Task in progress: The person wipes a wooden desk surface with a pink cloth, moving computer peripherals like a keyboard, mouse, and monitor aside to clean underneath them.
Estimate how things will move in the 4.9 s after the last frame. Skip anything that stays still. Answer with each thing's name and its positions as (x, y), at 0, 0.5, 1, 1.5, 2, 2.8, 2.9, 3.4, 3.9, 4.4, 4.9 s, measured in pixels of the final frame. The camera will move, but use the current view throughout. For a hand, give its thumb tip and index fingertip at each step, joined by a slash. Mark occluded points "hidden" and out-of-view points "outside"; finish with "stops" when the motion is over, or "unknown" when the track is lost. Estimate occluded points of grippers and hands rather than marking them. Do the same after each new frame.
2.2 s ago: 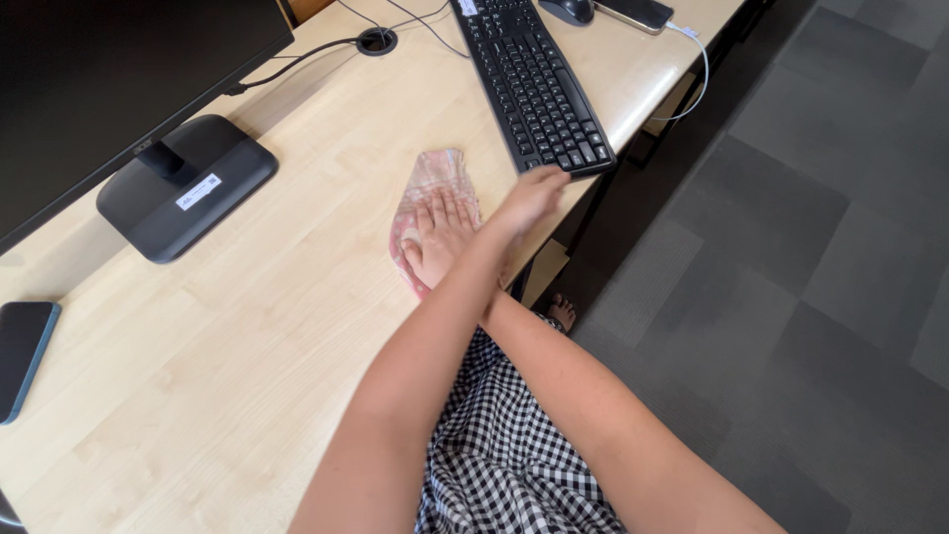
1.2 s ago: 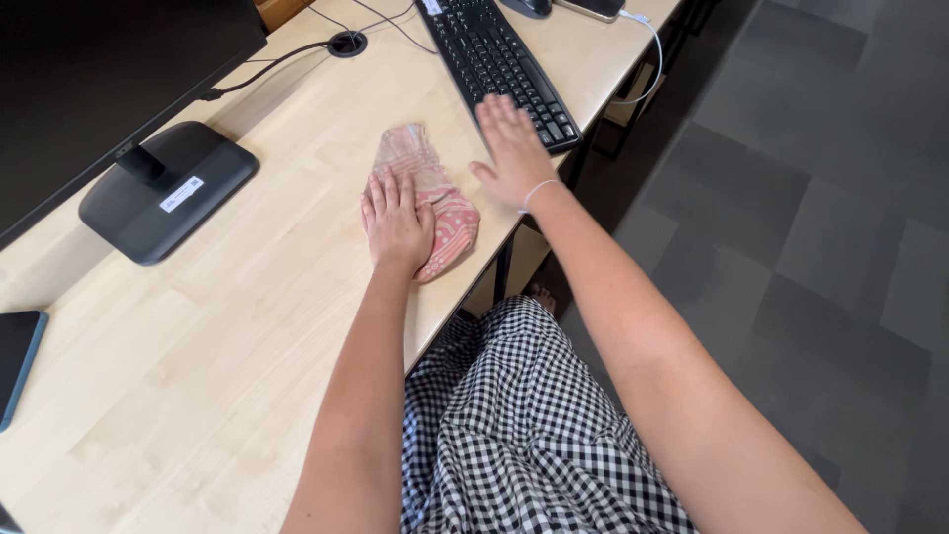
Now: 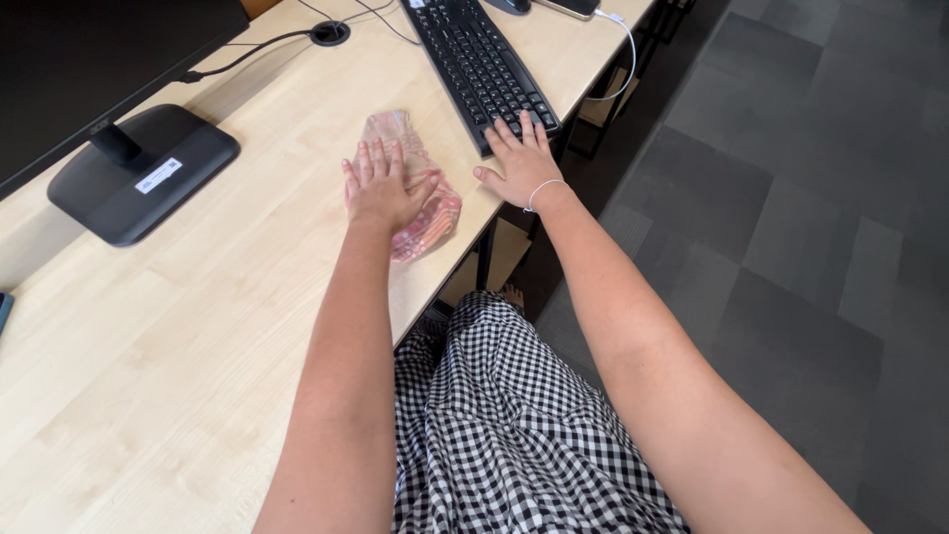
pink patterned cloth: (406, 185) (404, 179) (410, 185) (413, 187) (414, 185) (405, 186) (404, 179) (415, 163) (417, 121) (275, 120) (337, 145)
left hand: (436, 180)/(394, 141) (436, 193)/(397, 155) (432, 161)/(390, 119) (430, 157)/(387, 114) (434, 162)/(391, 119) (443, 164)/(413, 115) (441, 175)/(410, 138) (445, 163)/(432, 137) (442, 119)/(433, 89) (285, 84)/(250, 70) (352, 115)/(313, 103)
right hand: (476, 172)/(493, 131) (479, 181)/(494, 135) (477, 158)/(499, 101) (468, 150)/(492, 96) (464, 153)/(487, 100) (445, 161)/(452, 121) (439, 167)/(445, 132) (441, 159)/(447, 126) (439, 161)/(458, 116) (435, 158)/(457, 116) (444, 150)/(461, 120)

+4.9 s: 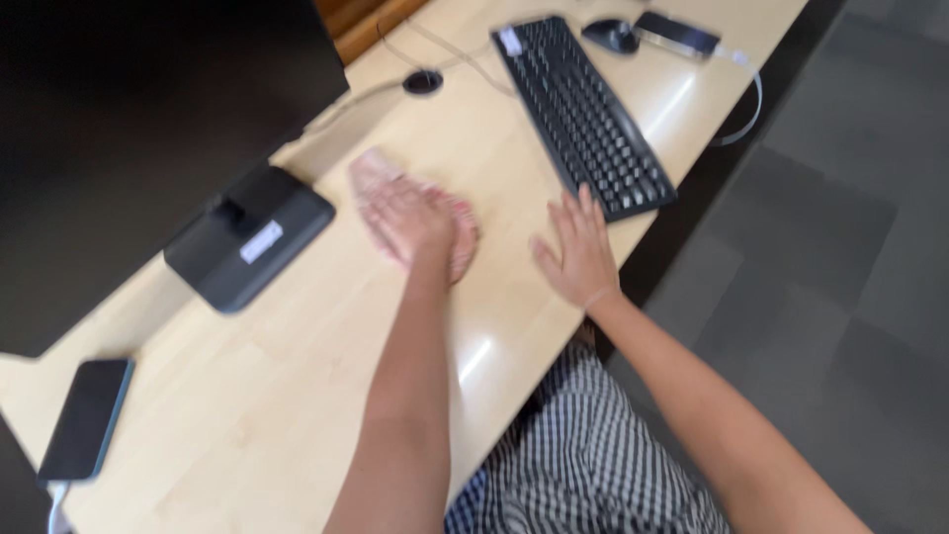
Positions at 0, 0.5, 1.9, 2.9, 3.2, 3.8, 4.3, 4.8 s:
pink patterned cloth: (415, 217) (538, 266) (479, 345) (373, 294) (393, 295) (439, 234) (410, 186) (388, 160)
left hand: (432, 188)/(393, 174) (573, 259)/(549, 217) (516, 338)/(494, 289) (402, 269)/(375, 234) (419, 269)/(386, 234) (464, 218)/(433, 192) (425, 164)/(401, 148) (428, 170)/(400, 145)
right hand: (535, 238)/(553, 202) (583, 220)/(567, 204) (560, 236)/(546, 228) (529, 248)/(527, 232) (498, 251)/(524, 231) (505, 259)/(518, 229) (495, 268)/(505, 231) (492, 269)/(504, 231)

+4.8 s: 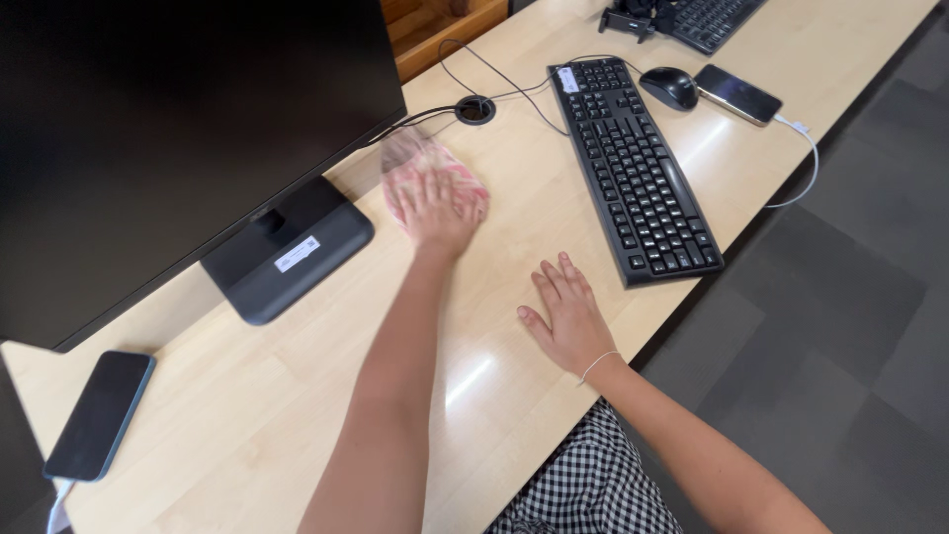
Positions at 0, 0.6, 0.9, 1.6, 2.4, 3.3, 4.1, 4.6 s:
pink patterned cloth: (432, 184) (395, 191) (412, 221) (264, 353) (430, 333) (418, 293) (314, 366) (318, 361)
black computer monitor: (178, 136) (178, 136) (178, 136) (178, 136) (178, 136) (177, 176) (331, 172) (449, 155)
left hand: (469, 200)/(445, 170) (436, 188)/(399, 171) (467, 233)/(422, 208) (330, 346)/(282, 329) (419, 342)/(410, 312) (149, 319)/(36, 317) (405, 334)/(300, 307) (525, 368)/(449, 293)
right hand: (521, 311)/(538, 273) (521, 308)/(540, 270) (521, 303)/(537, 269) (527, 288)/(532, 268) (417, 327)/(422, 293) (381, 314)/(394, 261) (281, 400)/(287, 337) (278, 392)/(289, 332)

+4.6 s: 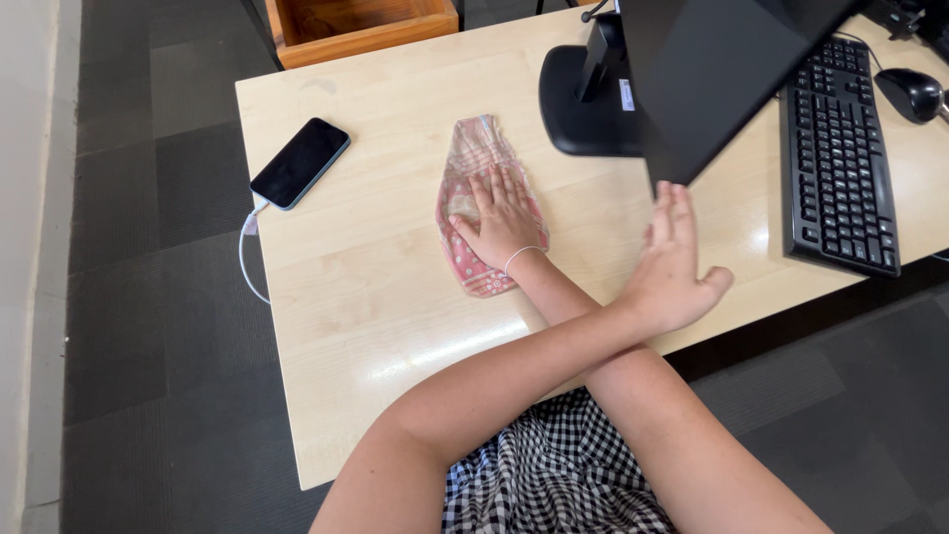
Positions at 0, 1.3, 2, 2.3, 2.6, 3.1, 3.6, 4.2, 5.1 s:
pink patterned cloth: (491, 208) (523, 104) (510, 56) (472, 70) (408, 88) (526, 127) (459, 78) (393, 109) (529, 130)
black computer monitor: (709, 67) (804, 32) stops
left hand: (720, 270)/(672, 181) (546, 117)/(537, 84) (530, 51)/(522, 27) (487, 72)/(473, 46) (424, 91)/(402, 67) (549, 158)/(547, 113) (480, 71)/(447, 49) (430, 110)/(378, 95) (555, 157)/(544, 116)
right hand: (452, 216)/(475, 173) (556, 151)/(563, 136) (531, 161)/(556, 123) (531, 158)/(557, 122) (533, 156)/(558, 122) (555, 150)/(566, 125) (551, 158)/(568, 135) (546, 151)/(563, 132) (565, 147)/(566, 133)

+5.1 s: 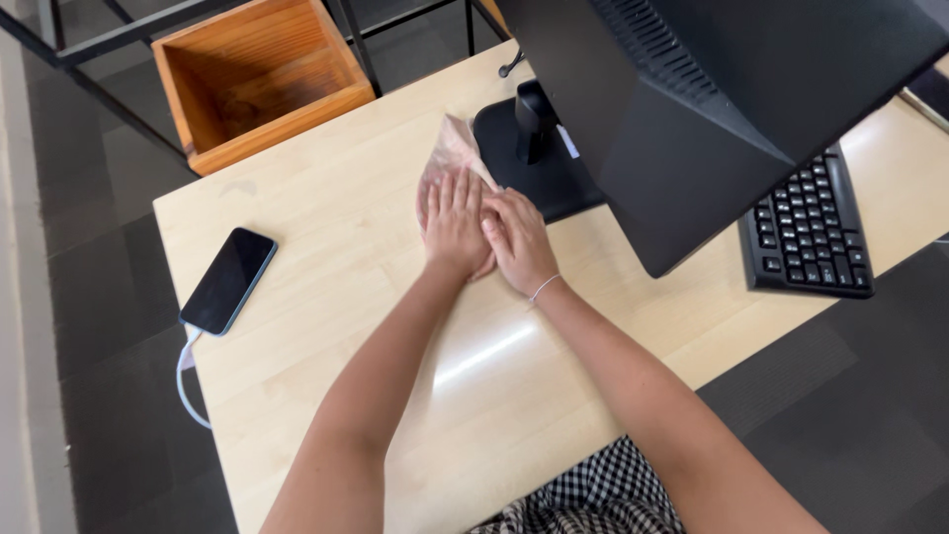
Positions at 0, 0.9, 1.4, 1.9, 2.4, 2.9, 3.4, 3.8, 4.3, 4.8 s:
pink patterned cloth: (458, 194) (370, 166) (389, 273) (514, 336) (525, 351) (527, 294) (517, 274) (514, 269) (513, 265) (524, 243)
black computer monitor: (704, 101) (704, 101) (704, 101) (656, 123) (511, 124) (393, 102) (368, 56) (369, 49) (356, 43) (332, 46)
left hand: (490, 217)/(472, 176) (390, 168)/(356, 143) (420, 284)/(378, 252) (535, 362)/(521, 308) (545, 371)/(537, 317) (550, 341)/(534, 279) (544, 308)/(531, 262) (546, 299)/(531, 255) (544, 288)/(529, 244) (466, 239)/(463, 202)
right hand: (488, 220)/(488, 202) (485, 222)/(494, 198) (502, 250)/(504, 227) (692, 234)/(651, 225) (574, 231)/(528, 238) (402, 224)/(398, 219) (448, 164)/(485, 127) (411, 156)/(490, 95) (412, 133)/(470, 86) (476, 232)/(489, 203)

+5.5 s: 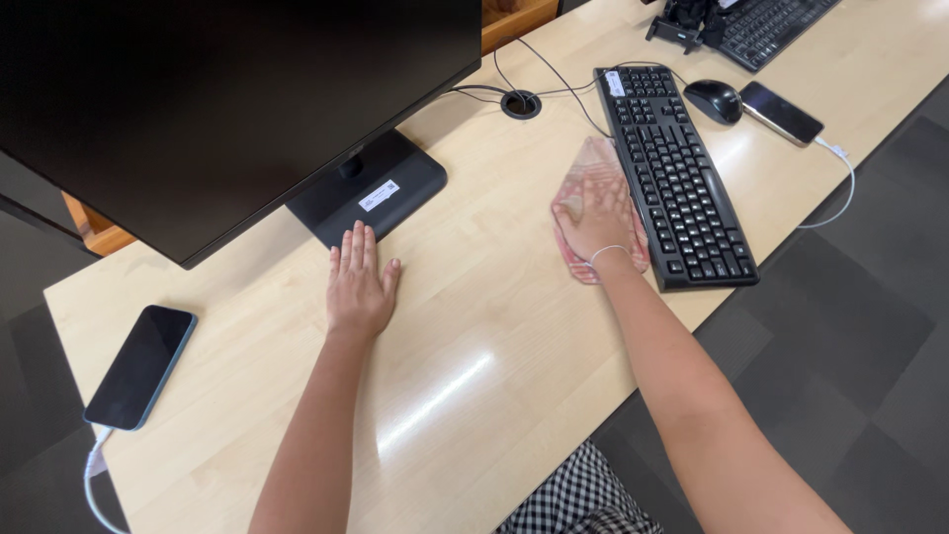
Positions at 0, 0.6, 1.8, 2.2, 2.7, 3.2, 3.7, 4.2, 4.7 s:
pink patterned cloth: (599, 212) (539, 168) (412, 330) (605, 266) (486, 324) (498, 346) (509, 357) (513, 378) (454, 382)
black keyboard: (675, 172) (675, 172) (675, 172) (675, 172) (675, 172) (675, 183) (661, 190) (606, 204) (546, 219)
left hand: (397, 259)/(366, 226) (377, 262)/(350, 232) (408, 332)/(387, 298) (478, 344)/(459, 308) (512, 336)/(489, 300) (520, 373)/(489, 324) (530, 385)/(502, 336) (541, 404)/(505, 363) (486, 403)/(446, 374)
right hand: (555, 208)/(589, 172) (499, 182)/(510, 143) (381, 355)/(374, 301) (562, 270)/(576, 231) (490, 295)/(480, 278) (666, 271)/(750, 216) (642, 279)/(711, 238) (563, 301)/(625, 268) (496, 331)/(523, 306)

